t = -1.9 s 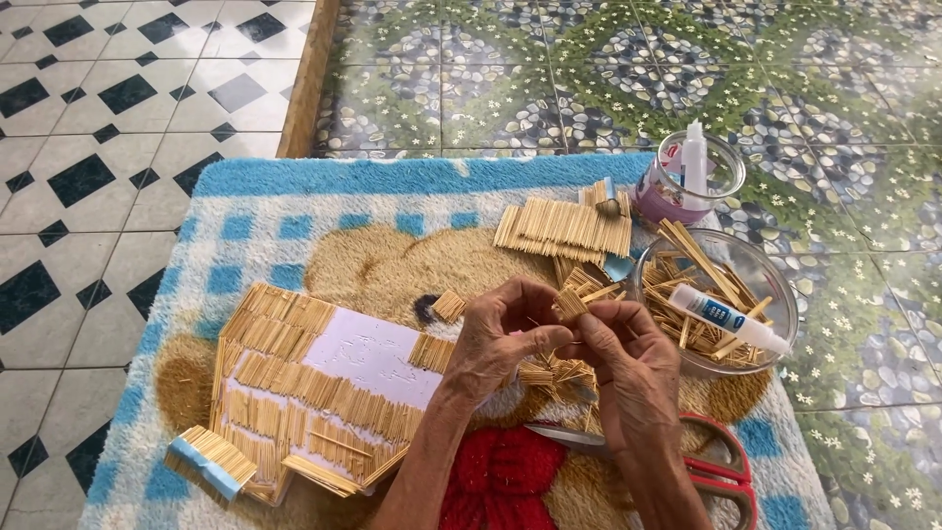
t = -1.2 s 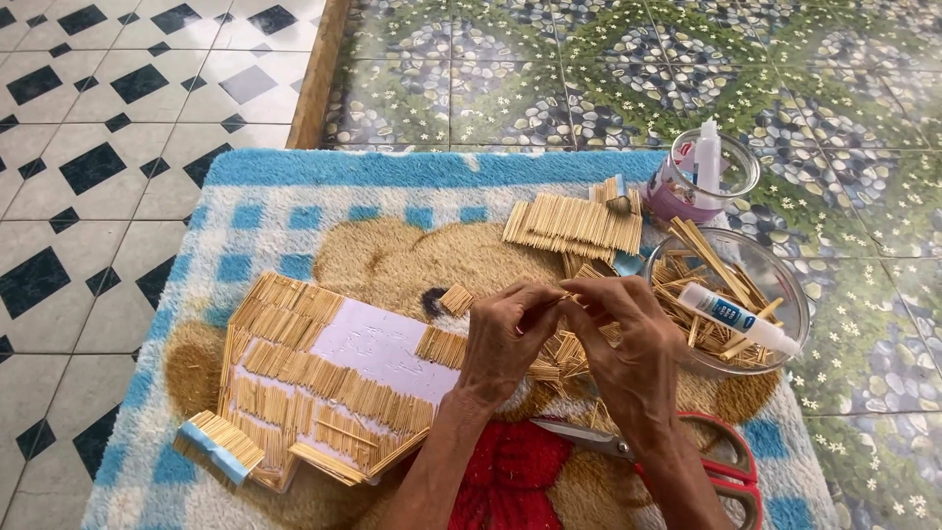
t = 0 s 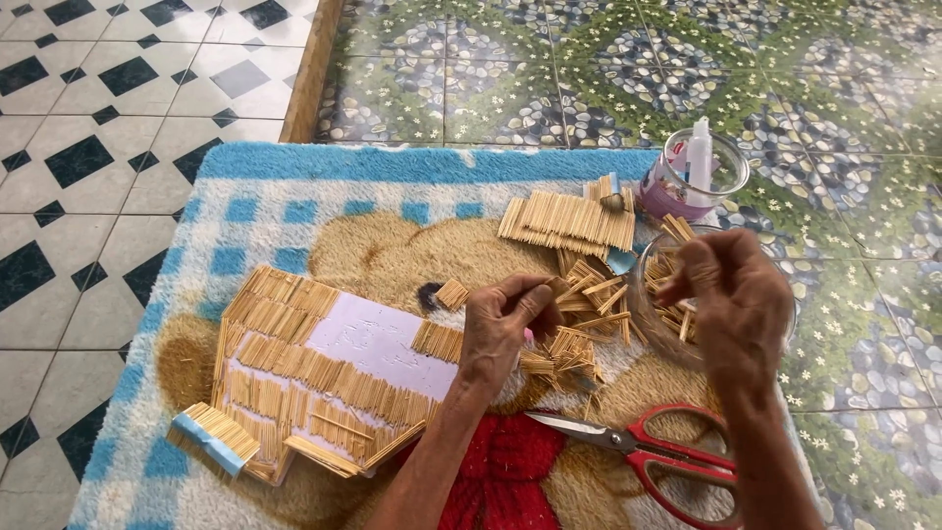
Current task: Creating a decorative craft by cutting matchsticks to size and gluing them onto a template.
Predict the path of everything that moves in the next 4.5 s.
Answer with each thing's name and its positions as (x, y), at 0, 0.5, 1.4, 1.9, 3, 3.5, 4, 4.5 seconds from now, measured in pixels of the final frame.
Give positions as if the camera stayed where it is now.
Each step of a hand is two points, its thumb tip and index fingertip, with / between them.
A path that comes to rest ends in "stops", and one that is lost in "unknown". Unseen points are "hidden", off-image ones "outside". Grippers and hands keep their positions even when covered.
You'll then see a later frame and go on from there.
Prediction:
white glue tube with blue label: (727, 314) (727, 314) (789, 262) (752, 264) (761, 281) stops
small matchstick panel: (558, 286) (563, 288) (557, 283) (561, 283) (548, 281) (544, 285) (543, 280) (536, 274)
right hand: (688, 248)/(683, 258) (723, 265)/(719, 254) (790, 270)/(785, 262) (743, 274)/(735, 259) (562, 285)/(558, 282) (554, 286)/(558, 290) (577, 284)/(572, 287) (685, 485)/(663, 444)

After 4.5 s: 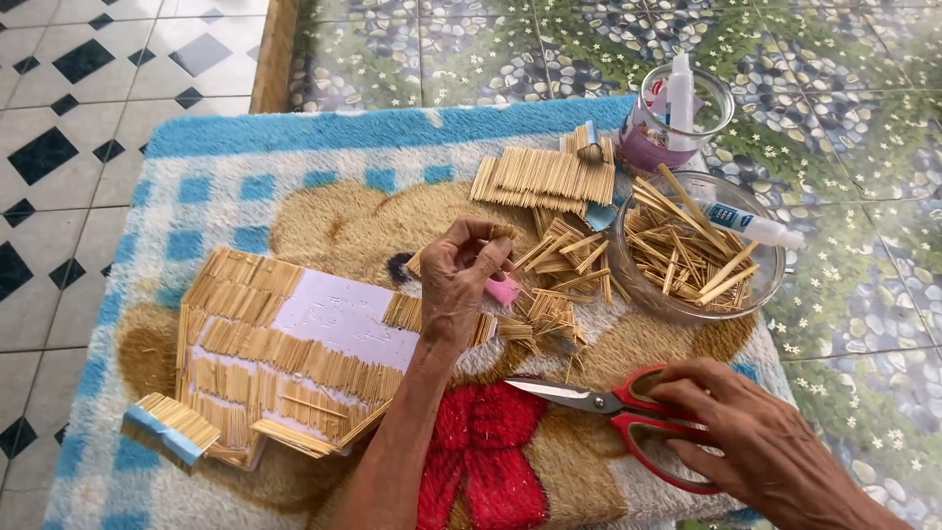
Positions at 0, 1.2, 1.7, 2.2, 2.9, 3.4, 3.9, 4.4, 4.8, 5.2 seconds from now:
red-handled scissors: (618, 405) (574, 308) (569, 305) (553, 303) (659, 346) (613, 326) (569, 302) (593, 301) (625, 357) (603, 346)
small matchstick panel: (503, 233) (485, 224) (485, 225) (484, 231) (493, 233) (490, 226) (499, 228) (522, 245) (404, 198) (329, 208)
left hand: (510, 239)/(509, 236) (493, 234)/(493, 232) (490, 236)/(487, 226) (485, 242)/(485, 232) (494, 240)/(483, 233) (488, 239)/(479, 232) (508, 246)/(504, 231) (524, 259)/(527, 250) (400, 211)/(404, 205) (333, 221)/(333, 209)
right hand: (671, 442)/(648, 402) (565, 368)/(602, 313) (568, 357)/(598, 310) (553, 342)/(579, 306) (663, 377)/(667, 356) (593, 377)/(613, 338) (547, 352)/(584, 304) (584, 355)/(608, 302) (644, 395)/(644, 358) (592, 357)/(591, 337)

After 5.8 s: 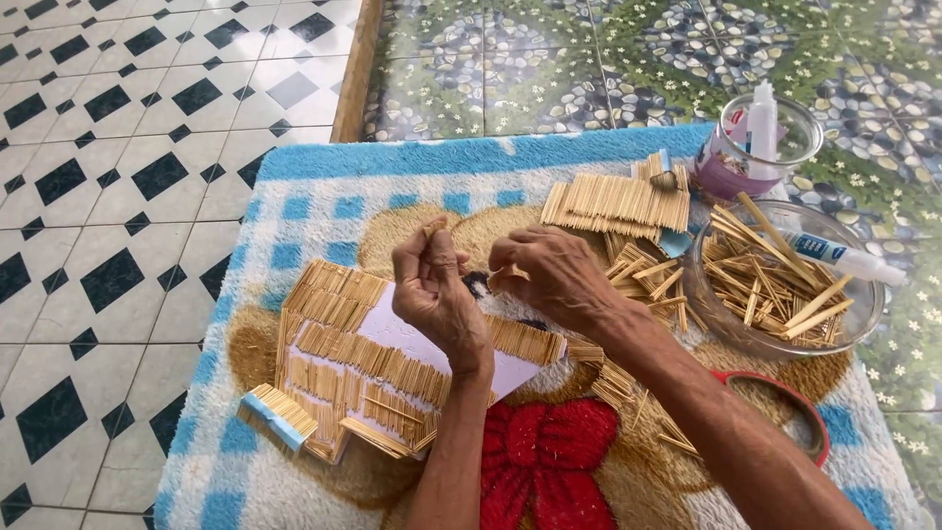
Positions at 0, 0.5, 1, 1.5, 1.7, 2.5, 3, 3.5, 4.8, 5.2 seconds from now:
small matchstick panel: (434, 225) (463, 223) (479, 232) (497, 236) (494, 236) (492, 241) (498, 242) (498, 241) (533, 248) (528, 244)
small square matchstick panel: (497, 278) (501, 257) (506, 250) (515, 242) (512, 241) (500, 241) (520, 241) (510, 242) (542, 248) (540, 246)
left hand: (439, 231)/(436, 224) (466, 230)/(463, 227) (480, 232)/(481, 230) (495, 235)/(495, 237) (496, 234)/(495, 233) (487, 233)/(494, 236) (488, 233)/(495, 241) (498, 235)/(499, 236) (539, 244)/(524, 242) (529, 237)/(517, 241)
right hand: (498, 278)/(505, 276) (509, 255)/(516, 252) (516, 254)/(524, 250) (523, 243)/(530, 242) (517, 240)/(526, 242) (539, 223)/(545, 218) (531, 240)/(532, 238) (537, 226)/(533, 226) (543, 251)/(547, 245) (542, 252)/(544, 245)

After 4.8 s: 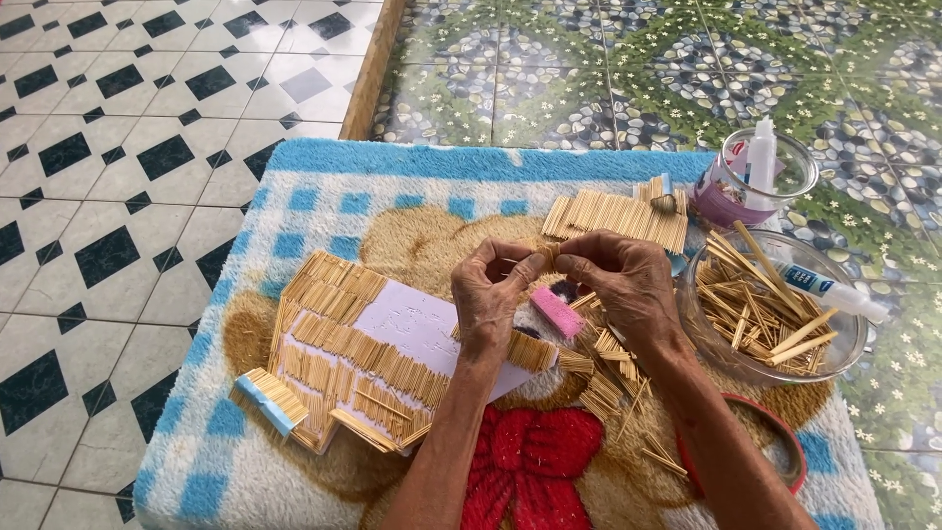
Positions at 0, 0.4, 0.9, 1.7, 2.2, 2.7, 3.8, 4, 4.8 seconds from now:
red-handled scissors: (704, 412) (704, 412) (704, 412) (704, 412) (704, 412) (704, 412) (757, 466) (750, 457) (671, 348)
small matchstick panel: (540, 258) (536, 253) (536, 251) (542, 257) (549, 260) (534, 254) (562, 260) (567, 264) (587, 288)
left hand: (546, 254)/(532, 251) (538, 247)/(525, 250) (539, 247)/(526, 252) (546, 254)/(534, 254) (555, 254)/(540, 255) (532, 248)/(522, 249) (569, 270)/(567, 256) (569, 272)/(571, 264) (594, 303)/(600, 290)
right hand: (551, 261)/(555, 255) (550, 262)/(551, 256) (550, 263)/(553, 260) (553, 261)/(558, 256) (556, 266)/(561, 260) (539, 272)/(539, 265) outside/(775, 505) (788, 528)/(765, 503) (635, 420)/(685, 345)

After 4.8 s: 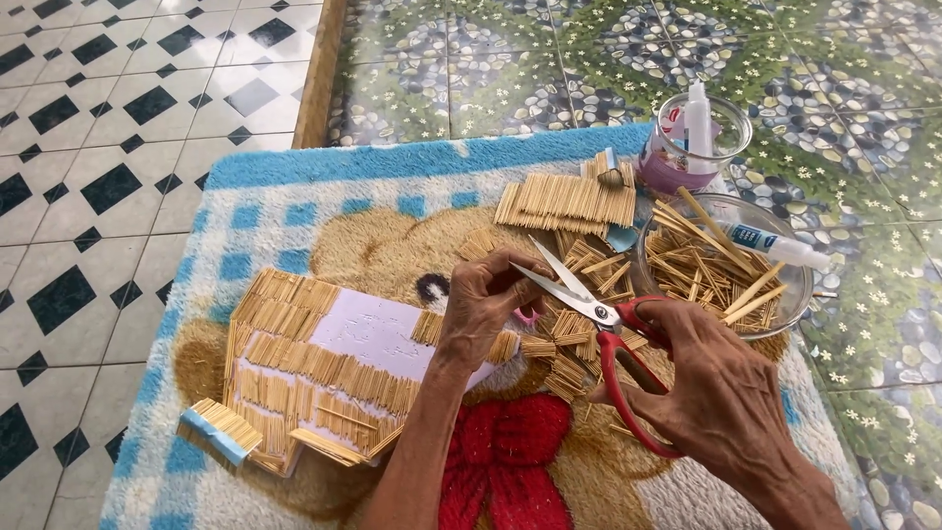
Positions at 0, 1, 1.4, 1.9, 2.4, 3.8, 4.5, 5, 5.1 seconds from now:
red-handled scissors: (612, 319) (608, 324) (607, 327) (609, 335) (612, 338) (611, 326) (657, 330) (693, 381) (688, 383)
small matchstick panel: (533, 269) (540, 284) (542, 286) (543, 291) (539, 295) (546, 306) (552, 286) (533, 268) (534, 267)
left hand: (541, 283)/(546, 270) (555, 297)/(558, 290) (555, 295)/(558, 293) (555, 305)/(561, 302) (553, 307)/(561, 303) (565, 322)/(567, 319) (555, 300)/(562, 287) (543, 280)/(539, 258) (543, 277)/(542, 257)
right hand: (590, 395)/(630, 314) (595, 422)/(632, 326) (588, 398)/(629, 327) (623, 372)/(629, 335) (626, 373)/(636, 341) (620, 374)/(640, 325) (649, 387)/(668, 349) (707, 420)/(715, 384) (710, 424)/(711, 381)

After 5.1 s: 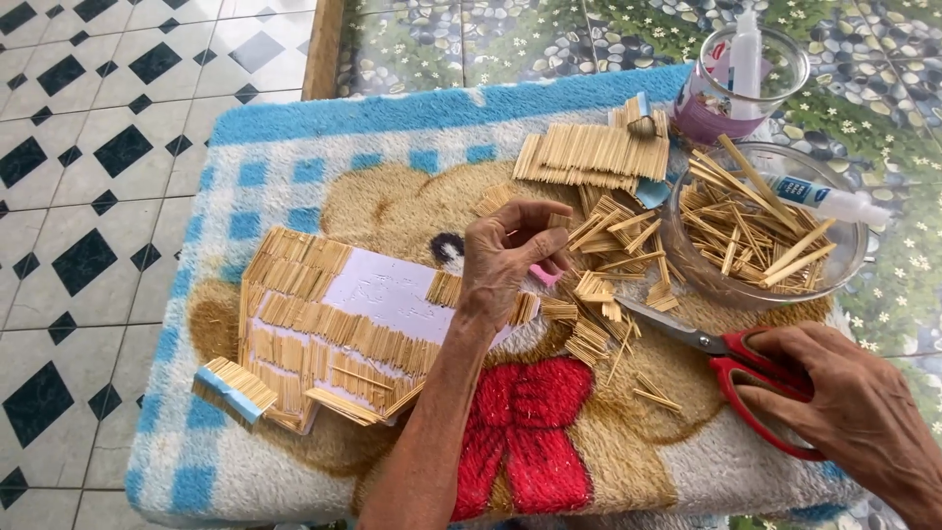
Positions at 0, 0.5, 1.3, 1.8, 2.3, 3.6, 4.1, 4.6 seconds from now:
small matchstick panel: (559, 221) (574, 234) (482, 212) stops
narrow matchstick piece: hidden hidden hidden hidden hidden (566, 243) (581, 234) (586, 242)
left hand: (566, 234)/(566, 213) (577, 241)/(559, 181) (407, 216)/(411, 175) (445, 201)/(464, 175) (461, 205)/(481, 184) (563, 248)/(566, 236) (578, 244)/(579, 242) (583, 252)/(588, 246)
right hand: (742, 391)/(744, 347) (617, 267)/(609, 211) (482, 202)/(490, 200) (574, 251)/(577, 251) (566, 321)/(567, 300) (579, 260)/(573, 253) (603, 239)/(601, 233) (796, 407)/(801, 360)

